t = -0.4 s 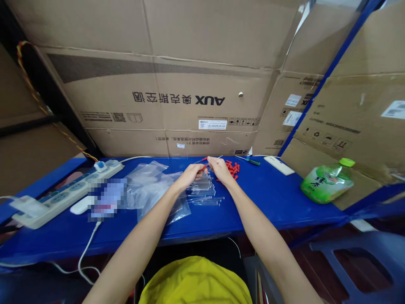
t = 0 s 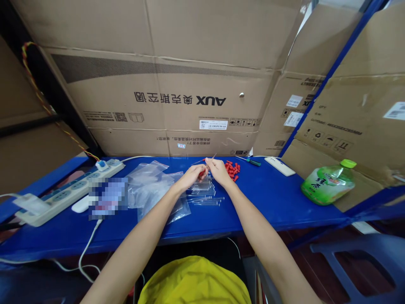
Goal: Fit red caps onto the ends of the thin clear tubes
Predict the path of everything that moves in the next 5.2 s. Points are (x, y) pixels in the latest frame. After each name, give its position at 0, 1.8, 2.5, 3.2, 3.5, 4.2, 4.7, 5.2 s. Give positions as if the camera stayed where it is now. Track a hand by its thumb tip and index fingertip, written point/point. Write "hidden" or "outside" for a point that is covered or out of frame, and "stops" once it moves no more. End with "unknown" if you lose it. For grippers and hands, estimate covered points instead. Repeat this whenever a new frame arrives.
small red cap: (204, 172) (191, 154) (180, 158) (191, 160) (201, 166) (237, 160) hidden hidden
left hand: (206, 170)/(207, 174) (194, 153)/(195, 159) (181, 158)/(182, 156) (192, 161)/(190, 162) (203, 165)/(201, 170) (196, 165)/(197, 167) (196, 166)/(196, 170) (191, 164)/(192, 167)
right hand: (205, 158)/(208, 172) (247, 146)/(239, 156) (201, 174)/(200, 170) (203, 171)/(199, 165) (204, 169)/(202, 168) (233, 160)/(233, 163) (214, 156)/(209, 154) (200, 160)/(199, 161)

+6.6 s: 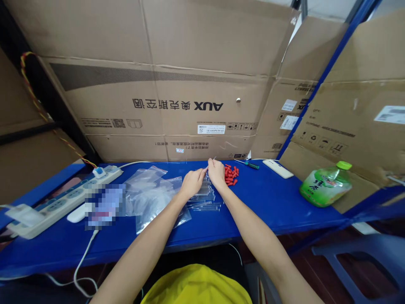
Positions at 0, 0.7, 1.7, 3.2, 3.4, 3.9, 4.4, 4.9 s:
thin clear tube: (211, 163) (207, 167) (197, 168) hidden hidden hidden hidden hidden
left hand: (205, 170)/(205, 179) (192, 165)/(195, 165) (195, 168)/(195, 170) (194, 166)/(198, 172) (193, 166)/(198, 172) (194, 166)/(198, 173) (194, 166)/(196, 170) (200, 170)/(200, 176)
right hand: (209, 159)/(208, 169) (214, 157)/(210, 158) (198, 173)/(195, 167) (206, 170)/(204, 170) (206, 170)/(205, 170) (207, 171)/(205, 171) (205, 165)/(202, 162) (201, 162)/(203, 166)

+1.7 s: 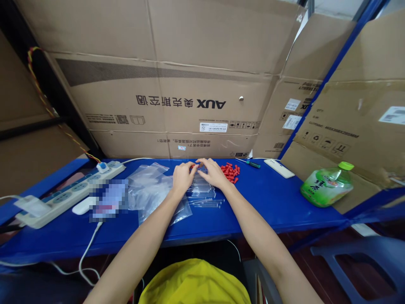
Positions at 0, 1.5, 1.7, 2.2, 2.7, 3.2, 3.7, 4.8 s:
left hand: (197, 165)/(196, 167) (195, 163)/(199, 169) (195, 163)/(199, 169) (196, 164)/(199, 171) (195, 163)/(198, 168) (201, 167)/(201, 173) (204, 164)/(204, 173) (205, 166)/(205, 174)
right hand: (200, 170)/(196, 165) (207, 168)/(206, 168) (208, 168)/(206, 168) (208, 168)/(206, 169) (207, 163)/(203, 159) (203, 159)/(204, 163) unknown

